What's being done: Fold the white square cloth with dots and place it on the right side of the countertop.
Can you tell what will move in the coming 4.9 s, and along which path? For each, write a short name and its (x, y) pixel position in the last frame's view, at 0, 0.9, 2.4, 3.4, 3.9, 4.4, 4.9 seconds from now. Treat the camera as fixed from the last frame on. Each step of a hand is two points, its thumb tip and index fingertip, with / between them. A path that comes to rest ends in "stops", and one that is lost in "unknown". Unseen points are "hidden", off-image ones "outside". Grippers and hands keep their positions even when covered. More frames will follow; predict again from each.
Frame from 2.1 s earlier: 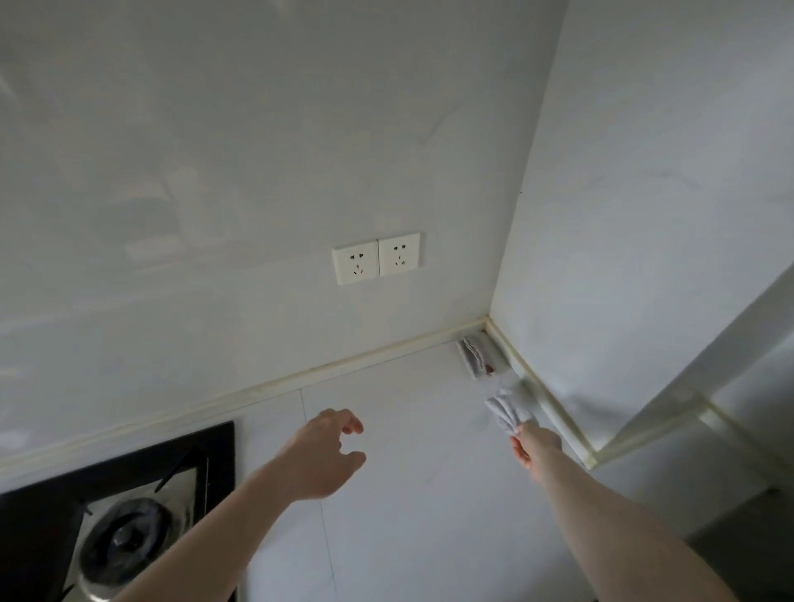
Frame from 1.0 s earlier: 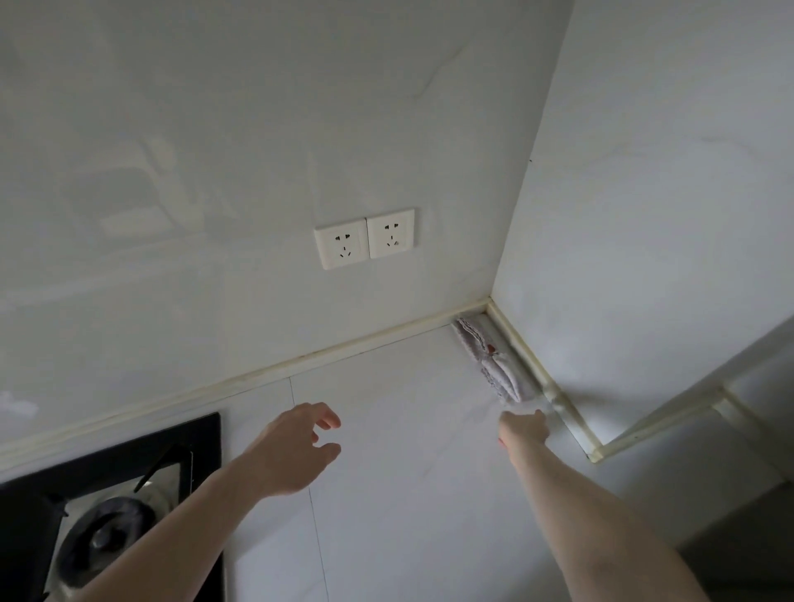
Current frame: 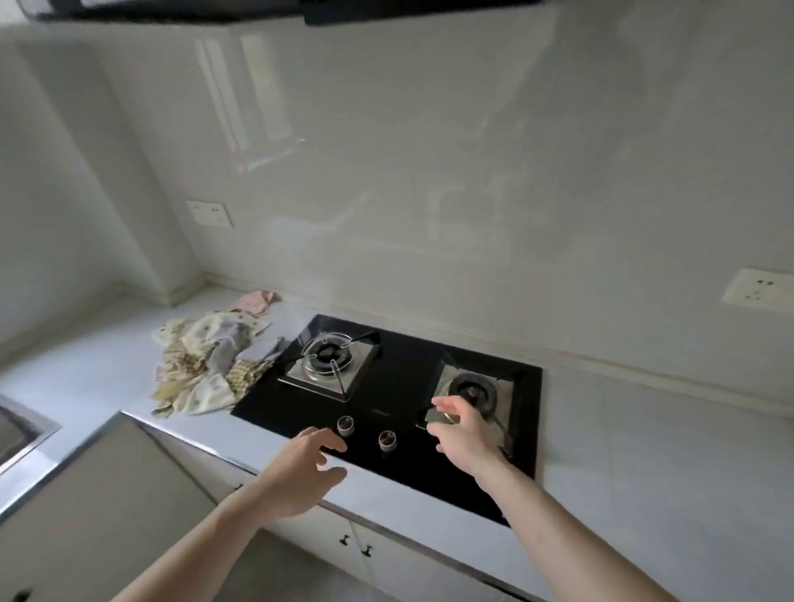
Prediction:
white square cloth with dots: (206, 395) (206, 395) (206, 395) (209, 402) (202, 414) (196, 415) (210, 426)
left hand: (345, 465)/(349, 447) (142, 412)/(145, 400) (202, 400)/(208, 380) (191, 400)/(194, 398) (187, 401)/(184, 399) (182, 406)/(188, 401) (203, 417)/(215, 393)
right hand: (429, 427)/(428, 400) (227, 393)/(226, 374) (232, 425)/(237, 404) (236, 431)/(248, 409) (236, 430)/(248, 408) (238, 430)/(248, 409) (244, 424)/(251, 407)

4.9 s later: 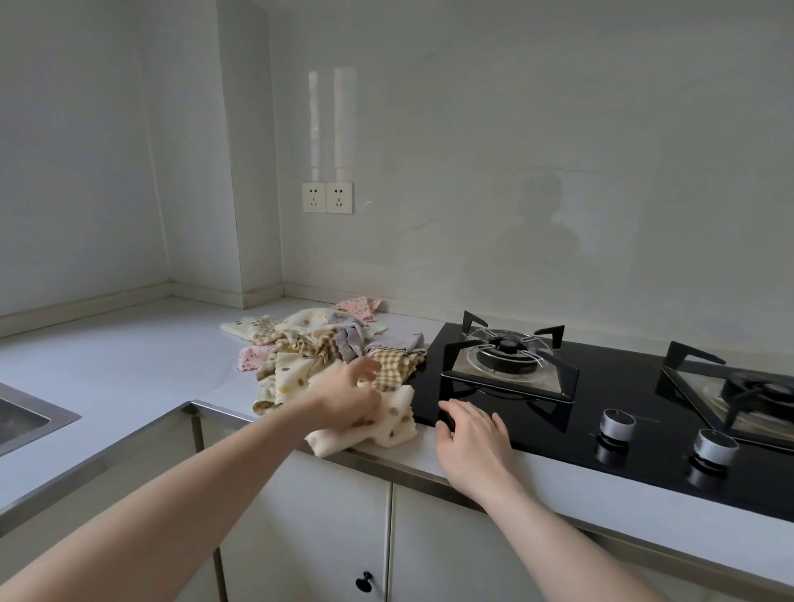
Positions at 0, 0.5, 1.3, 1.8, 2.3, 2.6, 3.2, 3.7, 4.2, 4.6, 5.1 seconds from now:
white square cloth with dots: (378, 420) (377, 400) (455, 457) (496, 437) (458, 443) (457, 441) (457, 420) (520, 330) (503, 455) (490, 424) (487, 430)
left hand: (375, 397)/(384, 366) (399, 358)/(397, 353) (523, 315)/(540, 322) (502, 360)/(445, 336) (482, 325)/(469, 326) (471, 318)/(440, 314) (492, 358)/(449, 328) (440, 261)/(456, 257) (427, 442)/(406, 453) (421, 386)/(400, 396) (418, 386)/(408, 374)
right hand: (444, 416)/(442, 394) (454, 404)/(461, 382) (526, 344)/(501, 314) (544, 353)/(565, 363) (489, 407)/(482, 383) (492, 389)/(502, 360) (543, 363)/(553, 389) (652, 274)/(618, 269) (622, 476)/(615, 495) (575, 391)/(565, 394) (563, 411)/(573, 371)

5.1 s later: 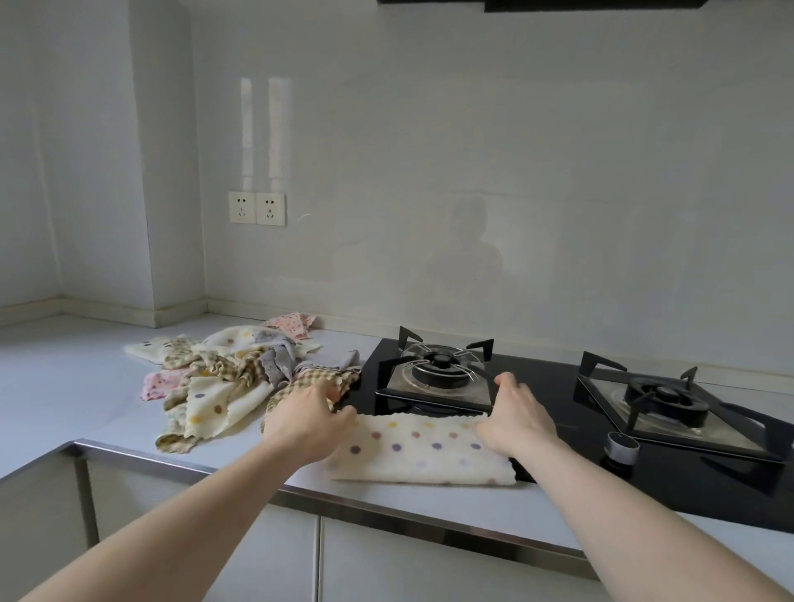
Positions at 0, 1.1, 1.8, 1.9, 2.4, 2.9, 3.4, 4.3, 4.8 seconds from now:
white square cloth with dots: (419, 449) (400, 446) (376, 448) (378, 447) (375, 445) (364, 436) (370, 445) (367, 447) (378, 436)
left hand: (349, 408)/(339, 395) (346, 420)/(346, 402) (338, 403)/(335, 395) (352, 406)/(337, 395) (350, 430)/(342, 402) (337, 429)/(339, 419) (343, 441)/(346, 441) (341, 437)/(340, 438) (353, 427)/(349, 424)
right hand: (491, 424)/(500, 384) (440, 397)/(453, 372) (387, 401)/(400, 366) (408, 405)/(422, 375) (395, 433)/(397, 425) (396, 423)/(381, 409) (403, 443)/(397, 446) (390, 445)/(398, 444) (397, 448)/(404, 434)

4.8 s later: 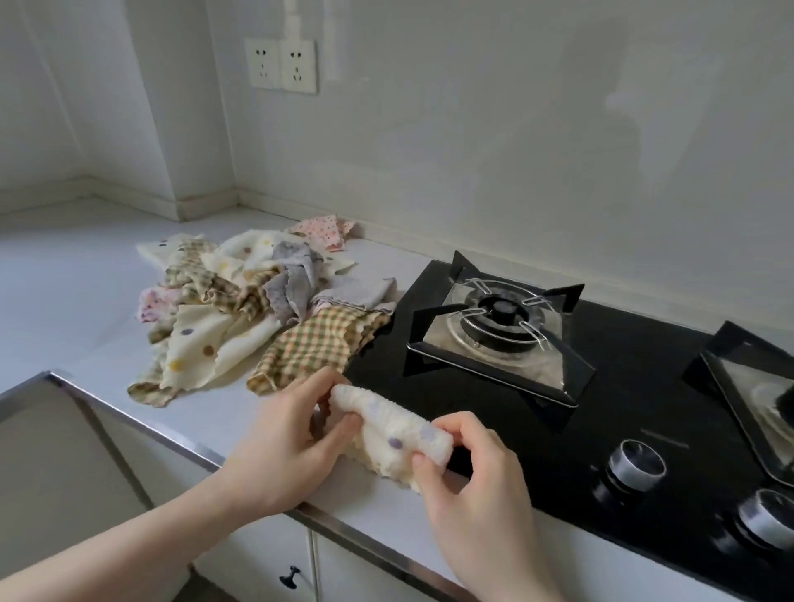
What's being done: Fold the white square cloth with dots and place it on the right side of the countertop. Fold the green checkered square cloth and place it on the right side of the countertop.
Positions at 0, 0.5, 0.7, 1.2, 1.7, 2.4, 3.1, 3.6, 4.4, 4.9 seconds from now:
left hand: (359, 412)/(353, 411) (381, 355)/(360, 371) (466, 195)/(360, 260) unknown
right hand: (414, 457)/(426, 438) (474, 379)/(483, 371) (733, 258)/(753, 263) unknown

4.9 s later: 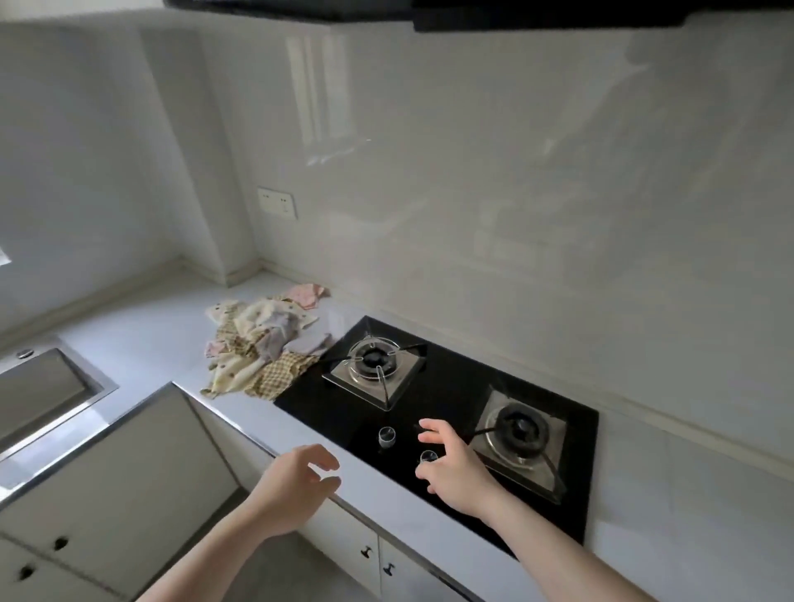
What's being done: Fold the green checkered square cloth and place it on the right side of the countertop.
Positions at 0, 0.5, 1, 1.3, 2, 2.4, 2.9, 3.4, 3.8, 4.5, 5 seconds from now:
green checkered square cloth: (280, 374) (280, 374) (280, 374) (280, 374) (280, 374) (274, 379) (270, 381) (244, 394) (230, 425) (241, 440) (277, 428)
left hand: (337, 477)/(341, 468) (205, 444)/(207, 435) (231, 382)/(236, 374) (237, 374)/(244, 370) (257, 393)/(253, 395) (243, 399)/(242, 400) (240, 393)/(240, 400) (206, 376)/(213, 372) (205, 394)/(212, 399) (209, 407)/(210, 407) (228, 387)/(224, 393)
right hand: (419, 469)/(416, 422) (294, 421)/(289, 388) (275, 385)/(280, 361) (280, 389)/(284, 372) (286, 404)/(290, 390) (289, 426)/(301, 408) (289, 428)/(300, 411) (288, 430)/(296, 413) (248, 437)/(258, 422) (253, 454)/(259, 461) (308, 435)/(306, 440)

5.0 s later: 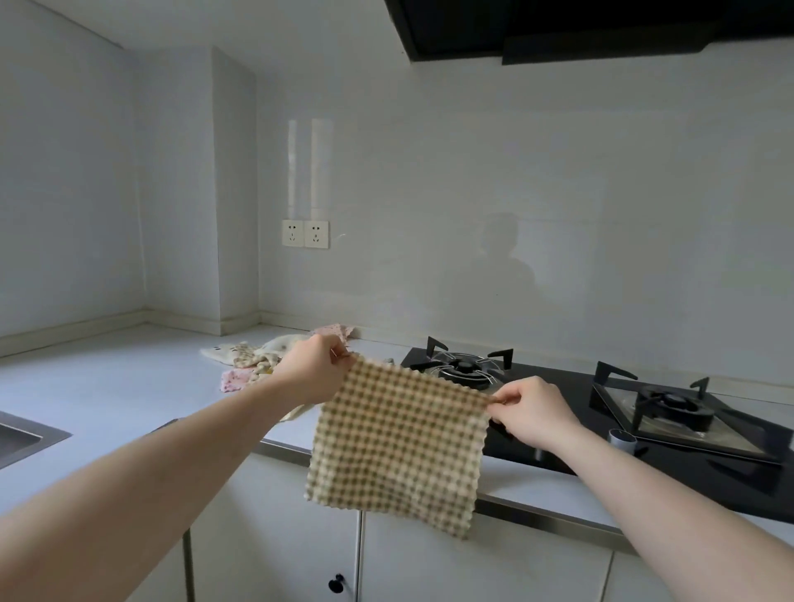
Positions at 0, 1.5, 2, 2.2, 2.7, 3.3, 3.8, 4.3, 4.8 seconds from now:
green checkered square cloth: (399, 441) (426, 441) (428, 442) (427, 444) (438, 437) (412, 429) (396, 438) (400, 427) (403, 431)
left hand: (352, 354)/(346, 362) (356, 431)/(366, 434) (372, 415)/(360, 397) (365, 413)/(355, 403) (363, 419)/(355, 432) (358, 414)/(358, 425) (356, 415)/(359, 430) (375, 403)/(362, 406) (385, 420)/(380, 401)
right hand: (486, 407)/(487, 414) (488, 466)/(481, 476) (490, 428)/(495, 412) (485, 435)/(491, 427) (493, 426)/(503, 408) (424, 387)/(437, 363) (376, 403)/(381, 383) (427, 394)/(445, 395) (412, 422)/(419, 410)

